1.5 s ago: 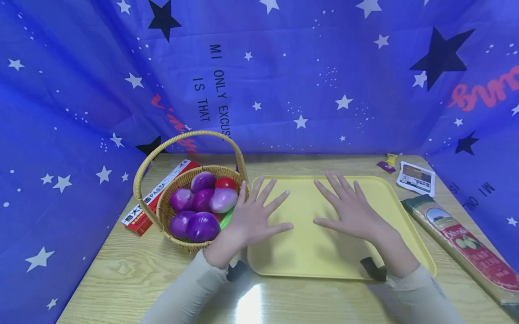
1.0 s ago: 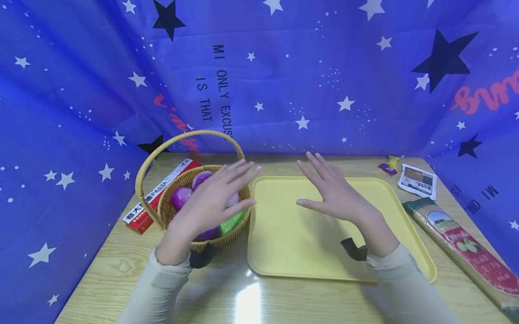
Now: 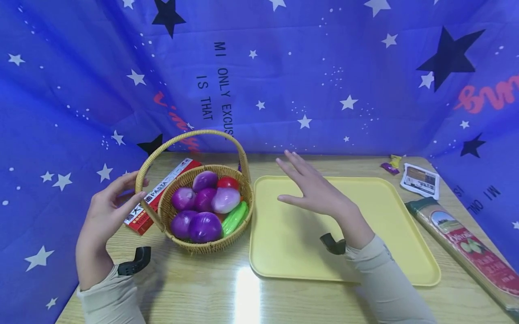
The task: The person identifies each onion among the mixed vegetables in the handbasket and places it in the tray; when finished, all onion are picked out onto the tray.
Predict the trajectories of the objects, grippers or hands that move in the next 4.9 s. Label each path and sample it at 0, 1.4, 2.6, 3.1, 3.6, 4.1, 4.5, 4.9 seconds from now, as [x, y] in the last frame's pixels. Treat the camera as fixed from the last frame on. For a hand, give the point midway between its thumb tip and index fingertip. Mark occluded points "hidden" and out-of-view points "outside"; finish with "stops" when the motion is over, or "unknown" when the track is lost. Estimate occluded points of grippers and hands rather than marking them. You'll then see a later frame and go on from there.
pale purple onion: [225, 200] [225, 200] [224, 201] [225, 193] [250, 174] [277, 167] [279, 172] [276, 173]

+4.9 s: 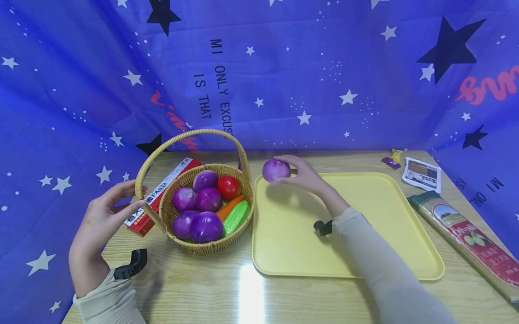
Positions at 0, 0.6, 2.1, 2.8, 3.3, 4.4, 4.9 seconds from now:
pale purple onion: [276, 171] [278, 179] [277, 188] stops
right hand: [284, 169] [286, 176] [289, 179] [283, 169] [261, 166] [224, 167] [206, 163]

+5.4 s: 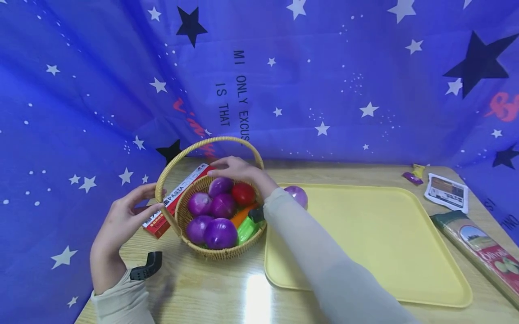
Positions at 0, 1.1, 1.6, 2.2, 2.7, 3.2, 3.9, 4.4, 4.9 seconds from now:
white and purple onion: [221, 186] [218, 188] [219, 190] [220, 189] [218, 184] [224, 184] [265, 177] [289, 170] [304, 169]
right hand: [219, 169] [227, 187] [228, 189] [226, 186] [226, 180] [233, 180] [274, 177] [299, 169] [315, 168]

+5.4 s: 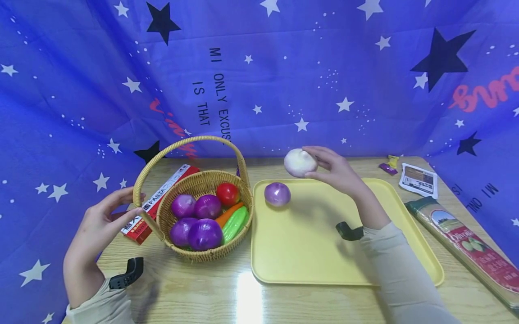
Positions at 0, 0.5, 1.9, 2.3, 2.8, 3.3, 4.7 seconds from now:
white and purple onion: [300, 163] [314, 171] [318, 192] stops
right hand: [311, 162] [325, 169] [328, 190] [328, 191] [328, 191] [330, 189] [322, 168]

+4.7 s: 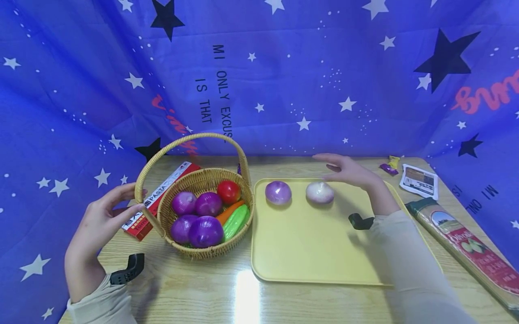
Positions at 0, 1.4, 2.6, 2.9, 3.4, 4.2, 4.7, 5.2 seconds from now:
large dark purple onion: [206, 231] [206, 231] [206, 231] [206, 231] [204, 230] [209, 224] [225, 209] [244, 197]
right hand: [324, 167] [245, 173] [207, 207] [207, 221] [208, 228] [215, 221] [230, 205] [251, 192]

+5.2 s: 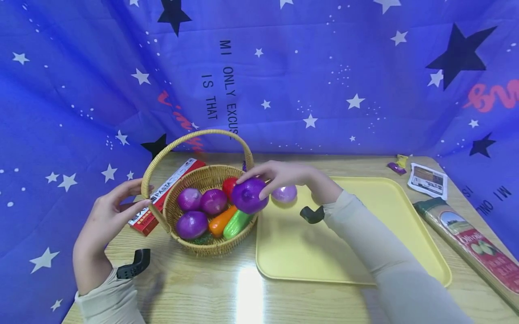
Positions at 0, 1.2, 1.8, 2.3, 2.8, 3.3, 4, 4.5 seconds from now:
large dark purple onion: [250, 195] [334, 173] [364, 168] [379, 174] [377, 181] [376, 188] [375, 193] [376, 194]
right hand: [257, 190] [344, 167] [375, 164] [390, 170] [389, 176] [388, 183] [386, 190] [389, 189]

